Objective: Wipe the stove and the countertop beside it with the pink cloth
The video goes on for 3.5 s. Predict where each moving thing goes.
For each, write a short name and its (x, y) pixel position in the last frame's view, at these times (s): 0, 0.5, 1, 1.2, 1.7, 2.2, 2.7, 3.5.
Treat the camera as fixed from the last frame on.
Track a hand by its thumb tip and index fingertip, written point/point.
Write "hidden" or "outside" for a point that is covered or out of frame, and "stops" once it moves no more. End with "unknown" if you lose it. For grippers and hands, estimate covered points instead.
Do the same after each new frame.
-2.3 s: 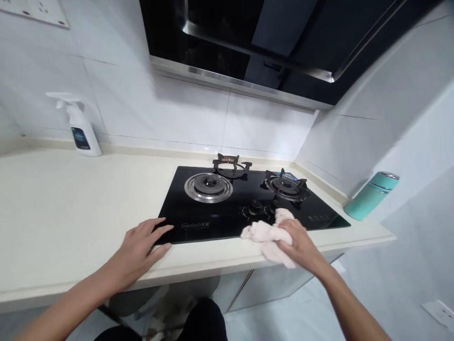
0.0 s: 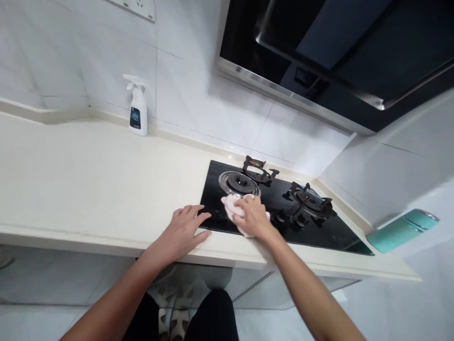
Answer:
pink cloth: (241, 214) (257, 214) (274, 232) (251, 218) (215, 221) (297, 248) (265, 245) (167, 219)
left hand: (205, 229)/(210, 218) (206, 229)/(210, 217) (208, 232)/(210, 218) (211, 233)/(211, 213) (203, 214)/(203, 199) (210, 225)/(208, 213) (211, 222)/(210, 207) (147, 224)/(140, 198)
right hand: (234, 216)/(233, 207) (256, 213)/(257, 205) (277, 230)/(279, 224) (245, 212)/(248, 205) (190, 222)/(191, 211) (297, 248)/(298, 238) (262, 246)/(266, 238) (174, 203)/(167, 197)

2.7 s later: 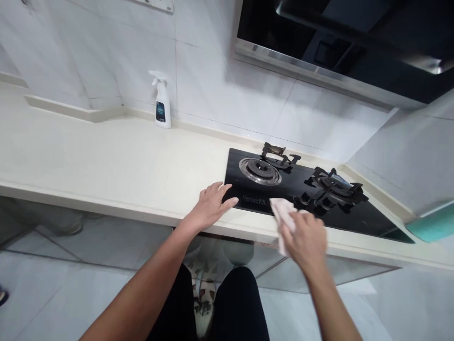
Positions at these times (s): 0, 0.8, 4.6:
pink cloth: (287, 223) (198, 194) (153, 176)
left hand: (236, 199)/(233, 187) (183, 196)/(174, 176) (169, 172)/(160, 165)
right hand: (284, 223)/(288, 217) (203, 180)/(196, 176) (254, 217)/(253, 206)

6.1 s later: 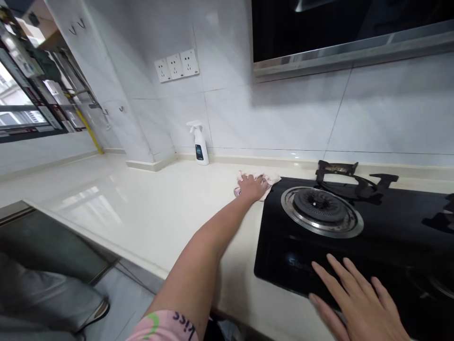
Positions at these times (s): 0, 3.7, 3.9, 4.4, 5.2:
pink cloth: (255, 186) (139, 251) (194, 270) (232, 331) outside
left hand: (268, 182)/(262, 178) (147, 249)/(118, 247) (200, 272)/(174, 264) outside/(220, 301) outside/(282, 274)

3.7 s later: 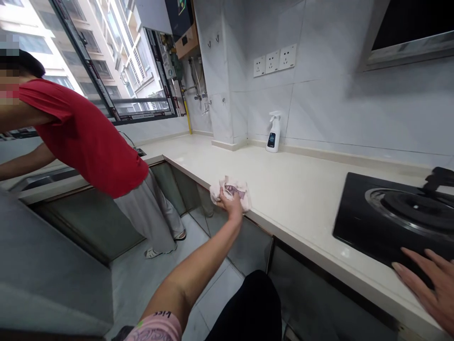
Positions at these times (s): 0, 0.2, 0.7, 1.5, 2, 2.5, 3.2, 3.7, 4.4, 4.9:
pink cloth: (231, 194) (268, 218) (306, 255) (386, 277) (318, 237) (368, 264) outside (432, 258) (346, 189) (425, 255)
left hand: (236, 195)/(220, 187) (273, 220)/(254, 209) (310, 260)/(296, 236) (393, 275)/(363, 233) (294, 197)/(295, 194) (289, 197)/(289, 198) (291, 202)/(292, 203) (294, 204)/(295, 205) (293, 210)/(295, 206) (294, 210)/(295, 204)

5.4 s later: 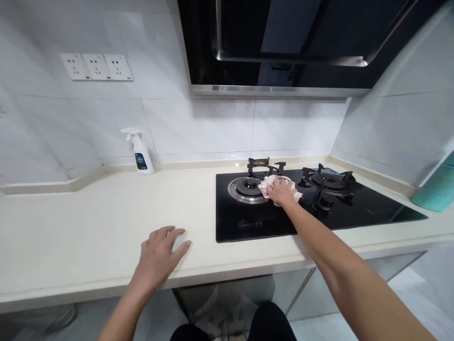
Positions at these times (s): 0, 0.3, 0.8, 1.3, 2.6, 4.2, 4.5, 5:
pink cloth: (279, 189) (269, 207) (333, 221) (352, 206) (287, 182) (367, 210) (364, 224) (328, 235)
right hand: (268, 186)/(273, 183) (265, 210)/(266, 202) (337, 227)/(335, 217) (335, 196)/(340, 191) (273, 181)/(276, 177) (354, 208)/(365, 203) (343, 216)/(352, 212) (319, 238)/(319, 228)

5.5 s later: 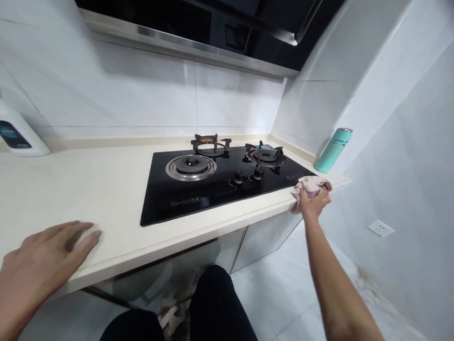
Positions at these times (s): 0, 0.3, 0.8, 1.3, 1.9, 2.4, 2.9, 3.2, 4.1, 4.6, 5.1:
pink cloth: (311, 190) (259, 211) (162, 259) (215, 216) (201, 229) (119, 260) (267, 205) (244, 205) (121, 240) (164, 237) (195, 230)
left hand: (93, 231)/(91, 228) (96, 233)/(94, 230) (92, 238)/(93, 231) (88, 241)/(93, 233) (92, 240)/(95, 233) (81, 244)/(90, 231) (92, 240)/(97, 232) (93, 240)/(97, 232) (84, 238)/(94, 235) (147, 245)/(139, 219) (209, 246)/(213, 214)
right hand: (302, 188)/(317, 186) (247, 214)/(266, 209) (154, 280)/(162, 261) (228, 202)/(232, 191) (184, 236)/(190, 212) (119, 293)/(108, 264) (264, 216)/(264, 200) (235, 203)/(243, 188) (90, 248)/(102, 226) (170, 264)/(160, 231) (218, 197)/(213, 198)

